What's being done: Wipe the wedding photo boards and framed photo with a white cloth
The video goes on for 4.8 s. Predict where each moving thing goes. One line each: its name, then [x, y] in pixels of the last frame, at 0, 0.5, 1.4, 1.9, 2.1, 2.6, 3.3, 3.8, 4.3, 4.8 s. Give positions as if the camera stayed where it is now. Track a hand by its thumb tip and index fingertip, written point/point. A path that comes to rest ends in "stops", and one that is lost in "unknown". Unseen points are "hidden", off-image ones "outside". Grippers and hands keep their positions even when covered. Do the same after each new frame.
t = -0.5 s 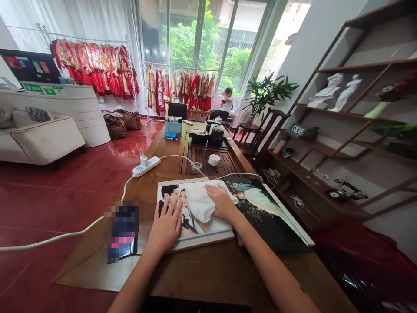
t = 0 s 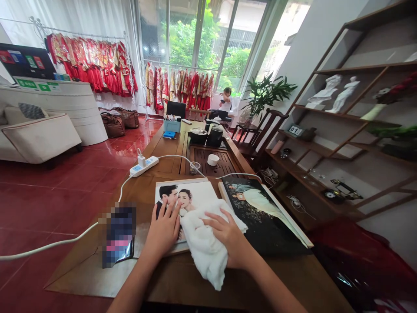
white cloth: [208, 241] [206, 192] [214, 213] [206, 209] [210, 235] [200, 199] [208, 238] [196, 201] [207, 240] [200, 195]
right hand: [207, 255]/[199, 232] [209, 200]/[205, 189] [215, 222]/[208, 206] [209, 219]/[202, 204] [209, 248]/[201, 228] [203, 208]/[196, 195] [210, 250]/[200, 230] [200, 207]/[195, 196] [208, 254]/[199, 232] [203, 204]/[198, 191]

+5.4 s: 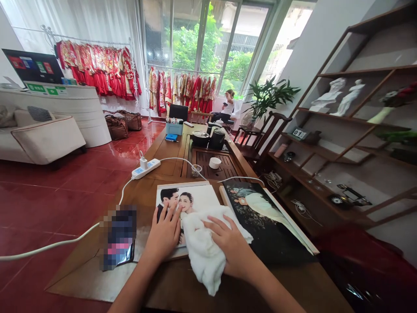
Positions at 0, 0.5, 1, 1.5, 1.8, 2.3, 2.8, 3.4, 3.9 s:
white cloth: [208, 245] [207, 195] [226, 253] [207, 205] [203, 212] [216, 252] [259, 212] [258, 214] [270, 221]
left hand: [179, 222]/[184, 208] [179, 222]/[183, 207] [178, 222]/[183, 207] [178, 223]/[183, 208] [178, 222]/[183, 208] [179, 223]/[184, 208] [178, 223]/[184, 208] [179, 222]/[184, 208] [176, 220]/[173, 206]
right hand: [209, 259]/[200, 236] [209, 204]/[206, 192] [226, 264]/[213, 237] [208, 211]/[204, 198] [204, 223]/[199, 206] [219, 264]/[202, 240] [264, 218]/[251, 198] [255, 230]/[254, 204] [199, 255]/[195, 216]

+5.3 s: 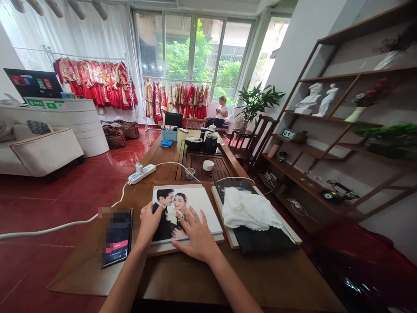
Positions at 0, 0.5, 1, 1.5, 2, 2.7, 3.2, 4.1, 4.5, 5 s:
white wedding photo board with yellow stand: [185, 214] [186, 212] [186, 209] [186, 200] [213, 184] [188, 205] [177, 210] [181, 214] stops
right hand: [175, 243]/[177, 214] [176, 240]/[178, 211] [194, 232]/[183, 207] [201, 225]/[185, 200] [208, 203]/[211, 194] [199, 213]/[193, 201] [212, 203]/[213, 191] [207, 208]/[206, 205] stops

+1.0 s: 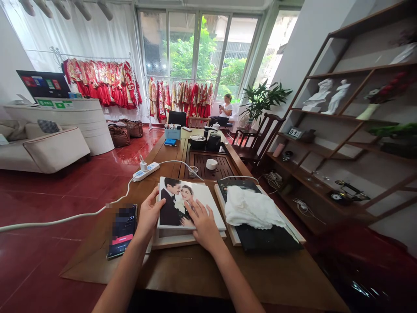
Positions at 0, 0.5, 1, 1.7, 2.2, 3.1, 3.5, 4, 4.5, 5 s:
white wedding photo board with yellow stand: [188, 205] [188, 197] [216, 181] [190, 201] [180, 206] [184, 210] stops
left hand: [167, 199]/[159, 187] [166, 193]/[156, 178] [154, 196]/[155, 187] [165, 197]/[158, 192] [155, 200]/[150, 193] unknown
right hand: [197, 228]/[185, 203] [203, 221]/[188, 197] [210, 199]/[214, 191] [201, 209]/[195, 198] [214, 200]/[216, 189] [209, 205]/[208, 203] stops

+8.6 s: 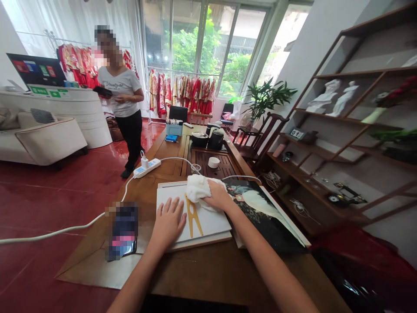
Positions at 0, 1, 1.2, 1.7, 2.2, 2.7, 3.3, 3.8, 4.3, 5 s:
white cloth: [203, 191] [202, 203] [199, 192] [210, 222] [213, 212] [207, 197] [214, 216] [206, 195] [225, 234] [190, 191]
right hand: [202, 198]/[200, 185] [202, 216]/[197, 194] [198, 203]/[195, 184] [212, 237]/[204, 213] [216, 219]/[209, 201] [208, 208]/[204, 193] [217, 226]/[210, 207] [207, 205]/[203, 191] [227, 241]/[217, 225] [189, 199]/[187, 187]

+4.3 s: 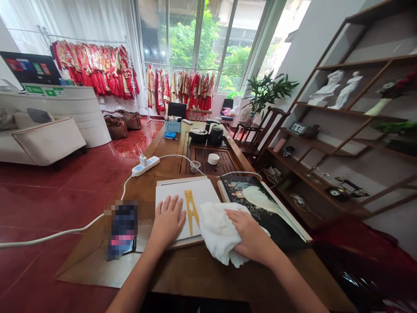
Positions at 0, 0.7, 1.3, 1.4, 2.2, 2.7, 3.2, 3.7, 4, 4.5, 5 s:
white cloth: [225, 230] [189, 188] [181, 189] [186, 187] [211, 214] [210, 211] [203, 189] [213, 216] [207, 199] [207, 201] [212, 214]
right hand: [226, 239]/[216, 222] [188, 197]/[185, 184] [182, 196]/[179, 187] [188, 194]/[185, 187] [215, 229]/[206, 212] [214, 219]/[208, 205] [204, 200]/[201, 187] [218, 229]/[209, 210] [210, 209]/[205, 195] [211, 214]/[205, 197] [215, 225]/[208, 206]

